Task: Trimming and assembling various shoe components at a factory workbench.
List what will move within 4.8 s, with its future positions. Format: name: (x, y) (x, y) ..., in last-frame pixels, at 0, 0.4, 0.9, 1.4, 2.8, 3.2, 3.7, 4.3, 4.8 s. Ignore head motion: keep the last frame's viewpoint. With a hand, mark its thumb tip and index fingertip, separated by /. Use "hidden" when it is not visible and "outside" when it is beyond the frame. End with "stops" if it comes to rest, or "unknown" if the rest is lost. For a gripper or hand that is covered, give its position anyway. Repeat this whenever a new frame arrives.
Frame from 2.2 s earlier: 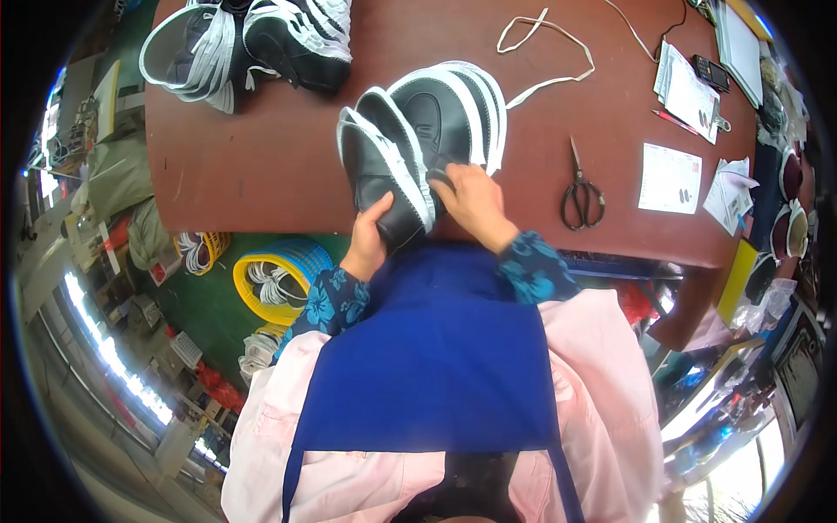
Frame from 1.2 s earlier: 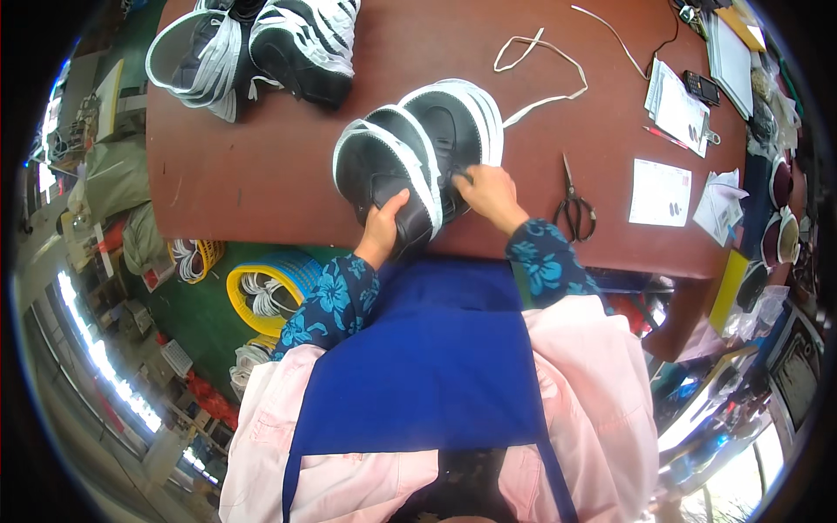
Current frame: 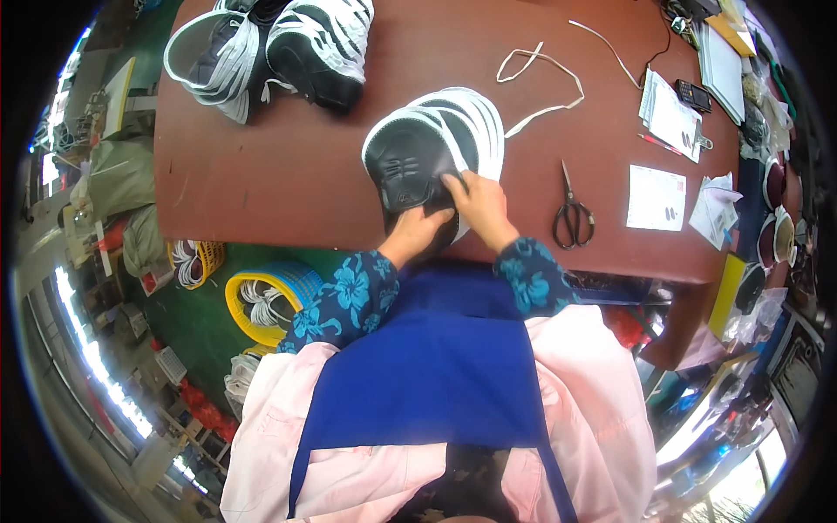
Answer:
stack of black shoe uppers with white edges: (412, 170) (419, 170) (380, 183) (406, 177) (297, 184) stops
stack of black shoe uppers with white edges: (471, 135) (475, 135) (452, 158) (477, 139) (448, 165) (453, 155) (450, 158) (440, 165) (450, 153)
small grey rubber block: (454, 180) (469, 194) (533, 175) stops
left hand: (450, 214)/(444, 199) (451, 214)/(444, 199) (377, 207)/(384, 197) (413, 253)/(408, 234) (352, 232)/(335, 227) (387, 239)/(388, 222) (427, 250)/(417, 227) (436, 246)/(433, 219) (366, 220)/(361, 200)
right hand: (449, 178)/(465, 187) (462, 193)/(474, 203) (523, 171)/(540, 172) (457, 199)/(465, 204) (480, 194)/(480, 196) (498, 184)/(501, 178) (483, 185)/(490, 176) (492, 177)/(499, 176) (498, 189)/(500, 185)

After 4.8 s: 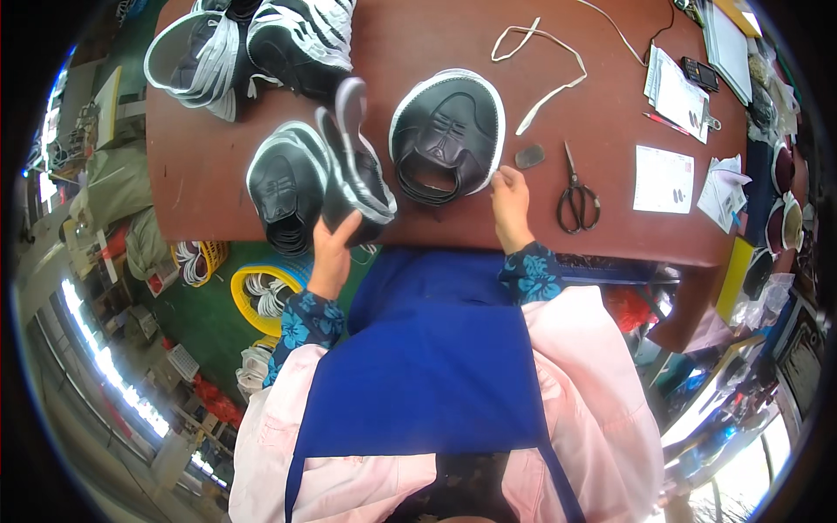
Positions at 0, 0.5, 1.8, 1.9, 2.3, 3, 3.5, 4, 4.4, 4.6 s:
stack of black shoe uppers with white edges: (286, 184) (286, 184) (286, 184) (286, 184) (286, 184) (432, 113) (415, 108) stops
stack of black shoe uppers with white edges: (445, 137) (435, 142) (437, 140) (436, 140) (438, 175) (437, 211) (451, 203) (456, 204) (453, 199) (444, 210)
white fabric tie strip: (579, 59) (579, 59) (579, 59) (579, 59) (579, 59) (579, 59) (574, 66) (491, 102) (493, 104) (438, 188)
left hand: (360, 214)/(354, 192) (406, 226)/(396, 200) (448, 216)/(435, 193) (456, 206)/(441, 182) (347, 213)/(336, 200) (326, 114)/(355, 124) (384, 195)/(403, 202) (404, 204)/(426, 209) (402, 210)/(416, 214) (372, 204)/(376, 196)
right hand: (497, 171)/(499, 166) (496, 162)/(503, 162) (508, 161)/(497, 163) (511, 162)/(496, 162) (403, 238)/(405, 215) (460, 181)/(464, 186) (551, 122)/(558, 127) (433, 228)/(428, 232) (446, 208)/(447, 213) (435, 134)/(435, 135)

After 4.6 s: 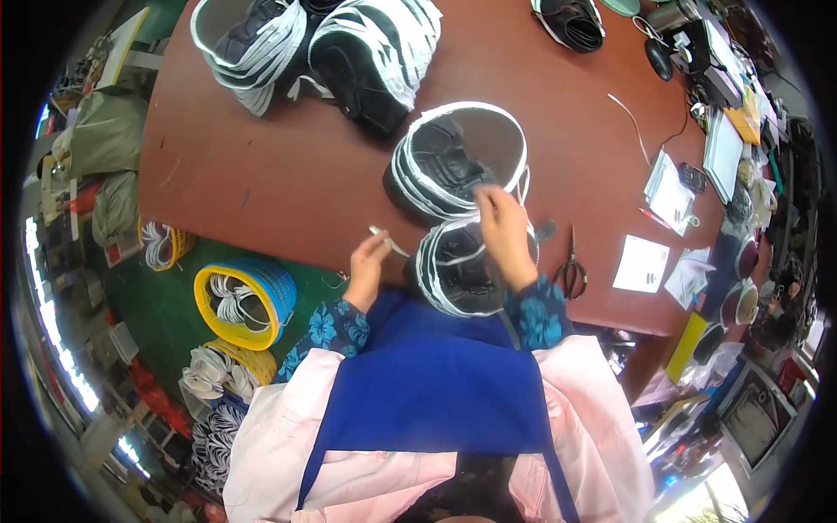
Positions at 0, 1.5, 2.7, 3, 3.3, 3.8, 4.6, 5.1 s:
stack of black shoe uppers with white edges: (455, 163) (442, 165) (460, 174) (435, 172) (431, 165) (445, 162) (426, 149) (427, 145)
white fabric tie strip: (468, 248) (498, 235) (498, 273) (482, 262) (445, 267) hidden hidden hidden
left hand: (389, 242)/(392, 234) (419, 199)/(413, 193) (429, 240)/(458, 212) (408, 237)/(438, 220) (454, 211)/(465, 211) (468, 210)/(465, 206) (464, 179)/(458, 188) (468, 214)/(449, 195)
right hand: (478, 198)/(476, 198) (518, 207)/(506, 207) (481, 249)/(469, 253) (466, 247)/(460, 243) (461, 242)/(460, 233) (486, 232)/(490, 217) (499, 204)/(496, 195) (467, 201)/(458, 178)

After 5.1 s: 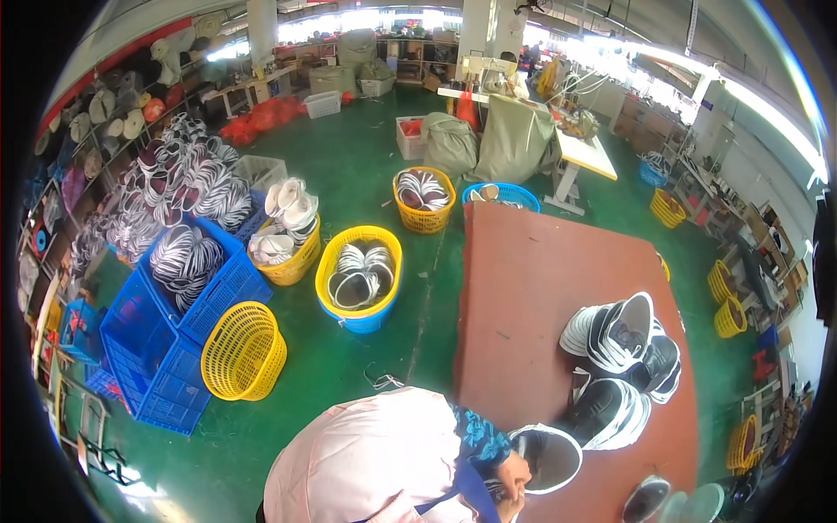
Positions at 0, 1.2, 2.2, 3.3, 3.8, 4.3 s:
stack of black shoe uppers with white edges: (544, 459) (540, 460) (538, 461) (539, 456) (423, 380) (340, 377)
white fabric tie strip: hidden (506, 491) (510, 504) (504, 468) (429, 413) (364, 392)
left hand: (517, 498)/(520, 483) (508, 487)/(510, 488) (508, 475)/(513, 470) (315, 445)/(313, 445) (303, 405)/(304, 407) (301, 421)/(302, 422)
right hand: (499, 493)/(514, 483) (514, 487)/(518, 490) (501, 483)/(501, 490) (500, 470)/(519, 468) (409, 423)/(428, 412) (361, 413)/(363, 397)

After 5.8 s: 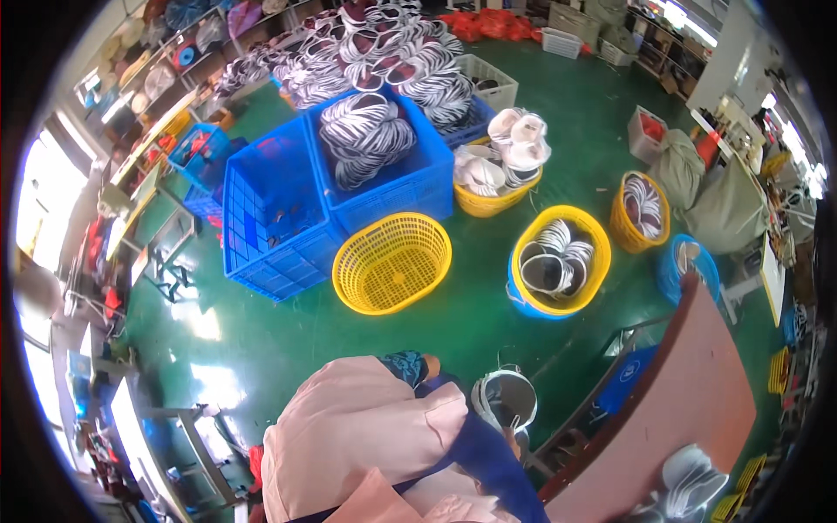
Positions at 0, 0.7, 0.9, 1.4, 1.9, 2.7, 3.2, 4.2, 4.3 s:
stack of black shoe uppers with white edges: (505, 399) (487, 385) (490, 389) (565, 423) (593, 488) (574, 484) (581, 479) (595, 456) (589, 462)
stack of black shoe uppers with white edges: hidden (515, 436) (519, 441) (537, 490) outside outside outside (562, 519) (559, 517)
white fabric tie strip: (513, 424) (497, 413) (502, 422) (539, 475) outside (565, 499) (573, 499) (562, 496) (565, 489)
left hand: (436, 374)/(431, 374) (432, 366)/(428, 371) (468, 368)/(468, 377) (556, 443)/(572, 420) (590, 514)/(613, 490) (591, 477)/(604, 472) (585, 472)/(600, 466) (571, 507)/(571, 480) (569, 495)/(572, 477)
right hand: (490, 442)/(508, 428) (486, 440)/(494, 424) (484, 442)/(494, 429) (523, 475)/(541, 469) outside (550, 500)/(563, 493) (553, 501)/(562, 496) (539, 518)/(557, 518) (543, 521)/outside

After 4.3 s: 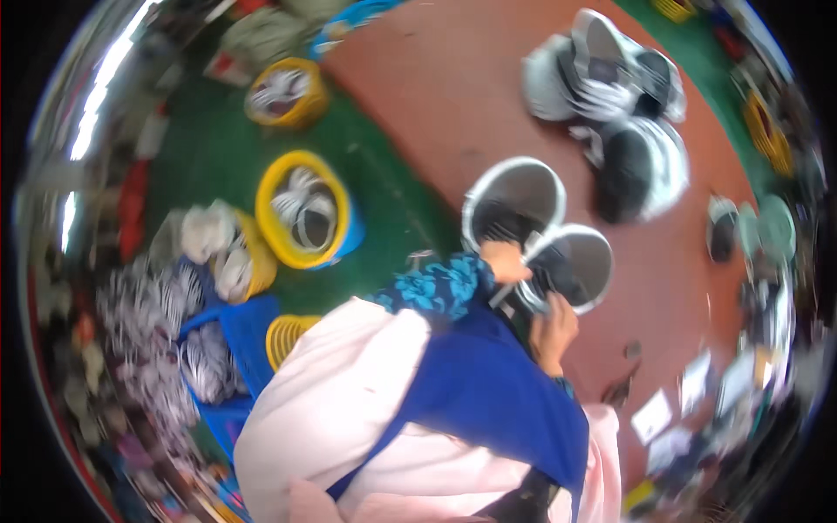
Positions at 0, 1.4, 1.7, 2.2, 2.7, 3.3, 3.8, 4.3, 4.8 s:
stack of black shoe uppers with white edges: (513, 209) (306, 188) stops
stack of black shoe uppers with white edges: (566, 268) (296, 222) (296, 222) (296, 222) (296, 222) (296, 222) hidden hidden hidden
thick bundle of black shoe uppers with white edges: (641, 169) (641, 169) (641, 169) (641, 169) (654, 171) (597, 259) (596, 263) (575, 259) (555, 248)
white fabric tie strip: (587, 140) (587, 140) (587, 140) (587, 140) (587, 140) (554, 298) (552, 296) (675, 379) (749, 322)
left hand: (523, 272)/(505, 258) (375, 199)/(375, 197) (540, 169)/(550, 165) (603, 238)/(594, 209) (649, 212)/(644, 195) (540, 205)/(554, 213) (548, 202)/(559, 212) (519, 189)/(532, 198) (493, 177)/(508, 190)
right hand: (542, 315)/(555, 295) (525, 287)/(532, 268) (528, 337)/(542, 326) (560, 352)/(563, 347) (589, 336)/(589, 331) (630, 245)/(640, 232) (558, 293)/(563, 305) (723, 484)/(699, 490) (748, 304)/(745, 297)

